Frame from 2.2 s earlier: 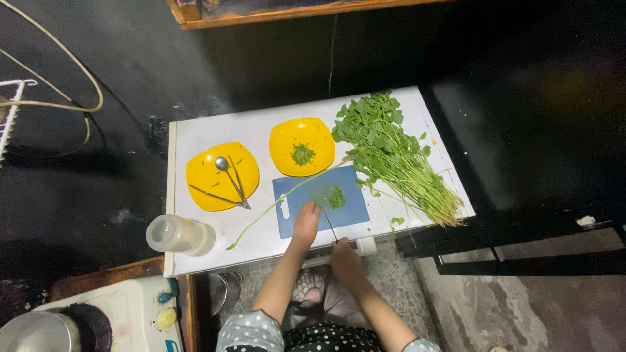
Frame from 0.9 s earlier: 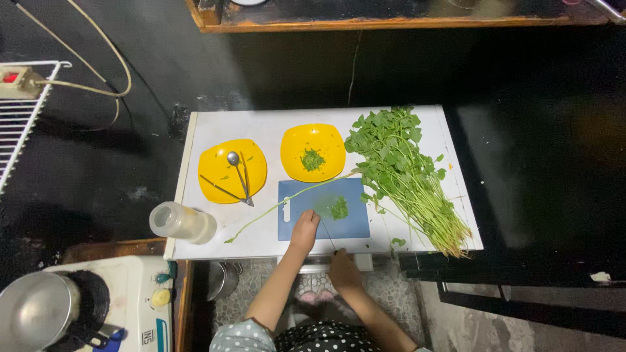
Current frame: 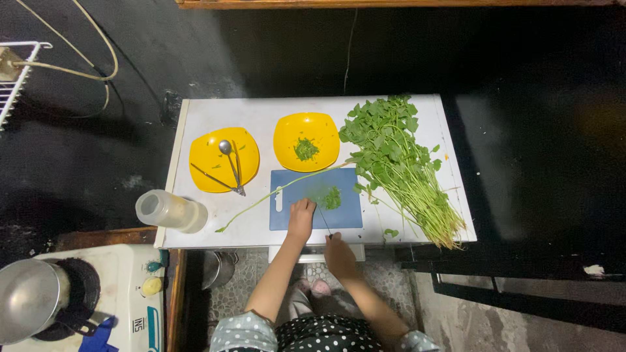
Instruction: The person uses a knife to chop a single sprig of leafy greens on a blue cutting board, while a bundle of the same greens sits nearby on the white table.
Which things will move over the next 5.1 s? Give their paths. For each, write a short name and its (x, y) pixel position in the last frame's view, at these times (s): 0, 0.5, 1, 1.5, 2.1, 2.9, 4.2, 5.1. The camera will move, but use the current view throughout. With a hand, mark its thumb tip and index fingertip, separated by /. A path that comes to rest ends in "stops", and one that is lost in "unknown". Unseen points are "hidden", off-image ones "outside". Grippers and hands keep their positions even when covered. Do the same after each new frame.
kitchen knife with black handle: (328, 228) (321, 213) (328, 220) (326, 229) (319, 214) (329, 224) (325, 225) (321, 225)
right hand: (326, 238)/(334, 242) (320, 221)/(327, 224) (327, 229)/(334, 232) (326, 238)/(335, 242) (317, 223)/(325, 225) (329, 234)/(339, 235) (326, 234)/(335, 234) (321, 233)/(328, 235)

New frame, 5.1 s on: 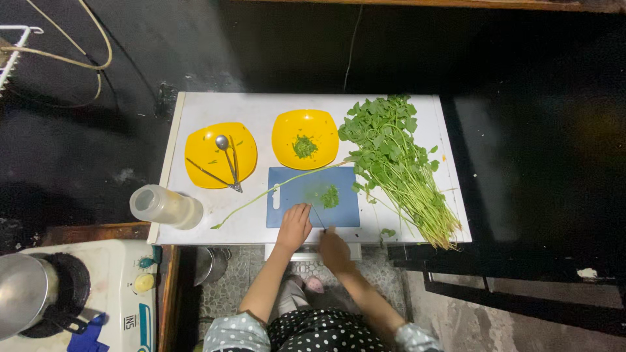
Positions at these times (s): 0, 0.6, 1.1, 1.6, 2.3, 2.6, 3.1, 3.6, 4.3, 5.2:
kitchen knife with black handle: (322, 225) (320, 225) (318, 223) (320, 235) (321, 230) (326, 220) (324, 233) (313, 209) (318, 222) (325, 222)
left hand: (308, 221)/(308, 205) (307, 222)/(309, 208) (295, 231)/(304, 211) (294, 232)/(302, 212) (296, 231)/(303, 210) (303, 230)/(307, 207) stops
right hand: (321, 233)/(328, 235) (320, 235)/(328, 236) (318, 234)/(320, 232) (322, 248)/(329, 247) (320, 239)/(328, 245) (323, 228)/(332, 233) (324, 245)/(334, 246) (313, 219)/(321, 223) (320, 233)/(326, 234) (324, 233)/(333, 239)

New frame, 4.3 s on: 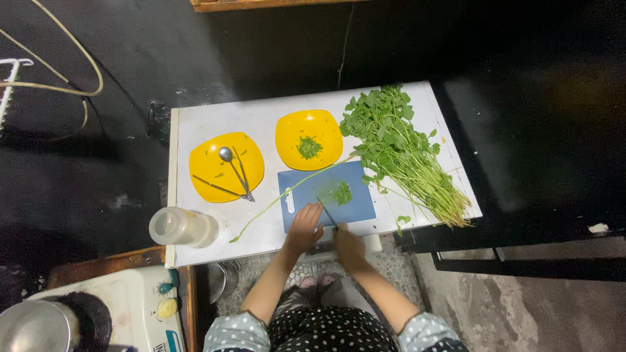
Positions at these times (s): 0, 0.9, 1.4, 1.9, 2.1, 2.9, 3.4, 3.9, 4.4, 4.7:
kitchen knife with black handle: (333, 220) (341, 219) (339, 229) (331, 219) (341, 233) (338, 231) (326, 213) (339, 230) (339, 218) (326, 217)
right hand: (337, 230)/(342, 231) (342, 229)/(351, 234) (345, 240)/(349, 240) (332, 227)/(339, 229) (347, 245)/(351, 245) (339, 243)/(348, 244) (329, 221)/(338, 225) (340, 240)/(348, 242) (338, 225)/(346, 229) (326, 230)/(328, 227)

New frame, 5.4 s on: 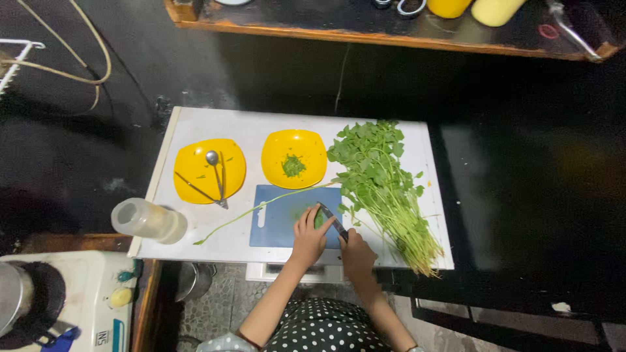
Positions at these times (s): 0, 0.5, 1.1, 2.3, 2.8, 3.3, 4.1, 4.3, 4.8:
kitchen knife with black handle: (338, 227) (351, 231) (314, 181) (308, 247) (305, 257) (309, 255) (301, 248) (301, 246) (309, 263)
long bare green stem: (261, 205) (261, 205) (261, 202) (251, 255) (230, 257) (236, 257) (242, 251) stops
left hand: (321, 238)/(333, 218) (319, 225)/(316, 211) (243, 222)/(240, 210) (294, 254)/(291, 250) (272, 238)/(273, 235) (281, 243)/(289, 235) (295, 236)/(294, 232) stops
right hand: (339, 238)/(349, 239) (353, 243)/(363, 241) (330, 188)/(327, 177) (312, 258)/(316, 251) (306, 275)/(309, 272) (306, 269)/(313, 266) (299, 254)/(305, 261) (300, 256)/(306, 263) (305, 274)/(315, 278)

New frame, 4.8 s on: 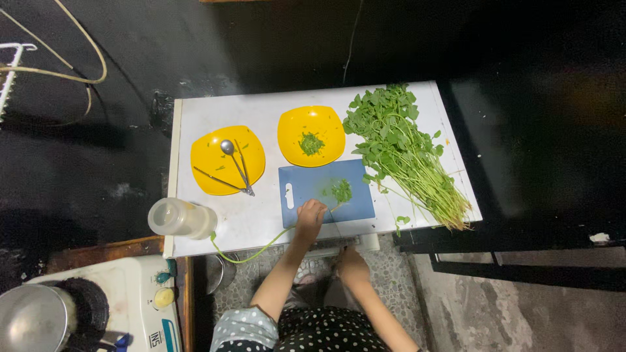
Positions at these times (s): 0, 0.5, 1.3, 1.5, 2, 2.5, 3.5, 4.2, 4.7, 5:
kitchen knife with black handle: (340, 238) (345, 203) (379, 174) (382, 174) (319, 174) (330, 180) (351, 209) (341, 214) (338, 165) (333, 159)
long bare green stem: (276, 239) (268, 216) (276, 212) (276, 212) (276, 210) (272, 215) stops
small pile of chopped greens: (340, 192) (340, 192) (340, 192) (340, 192) (340, 192) (340, 192) (340, 192) (332, 193) (325, 145) (318, 136)
left hand: (324, 210)/(325, 210) (326, 182)/(325, 179) (363, 183)/(366, 174) (359, 183)/(362, 174) (310, 193)/(308, 183) (314, 188)/(311, 187) (334, 204)/(333, 185) (331, 198)/(334, 188) (329, 149)/(328, 140) (306, 135)/(304, 123)
right hand: (340, 248)/(348, 251) (346, 212)/(352, 206) (375, 175)/(381, 176) (378, 176)/(381, 175) (330, 178)/(327, 172) (330, 186)/(330, 181) (353, 218)/(354, 222) (343, 221)/(345, 228) (343, 172)/(345, 177) (338, 167)/(340, 172)

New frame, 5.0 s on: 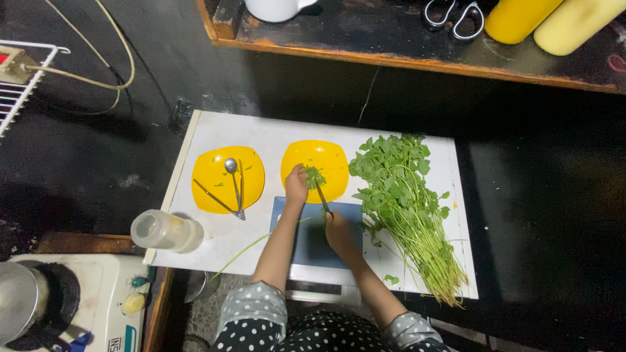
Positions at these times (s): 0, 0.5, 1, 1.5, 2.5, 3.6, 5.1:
kitchen knife with black handle: (325, 203) (347, 228) (342, 239) (349, 248) (342, 251) (335, 249) (328, 211)
left hand: (302, 174)/(303, 162) (315, 220)/(314, 216) (307, 234)/(311, 220) (309, 237)/(318, 225) (301, 240)/(306, 228) (318, 244)/(318, 226) (306, 181)/(305, 177)
right hand: (328, 213)/(330, 218) (353, 240)/(357, 240) (344, 240)/(348, 239) (353, 258)/(355, 262) (347, 256)/(353, 254) (342, 261)/(344, 267) (334, 216)/(331, 229)

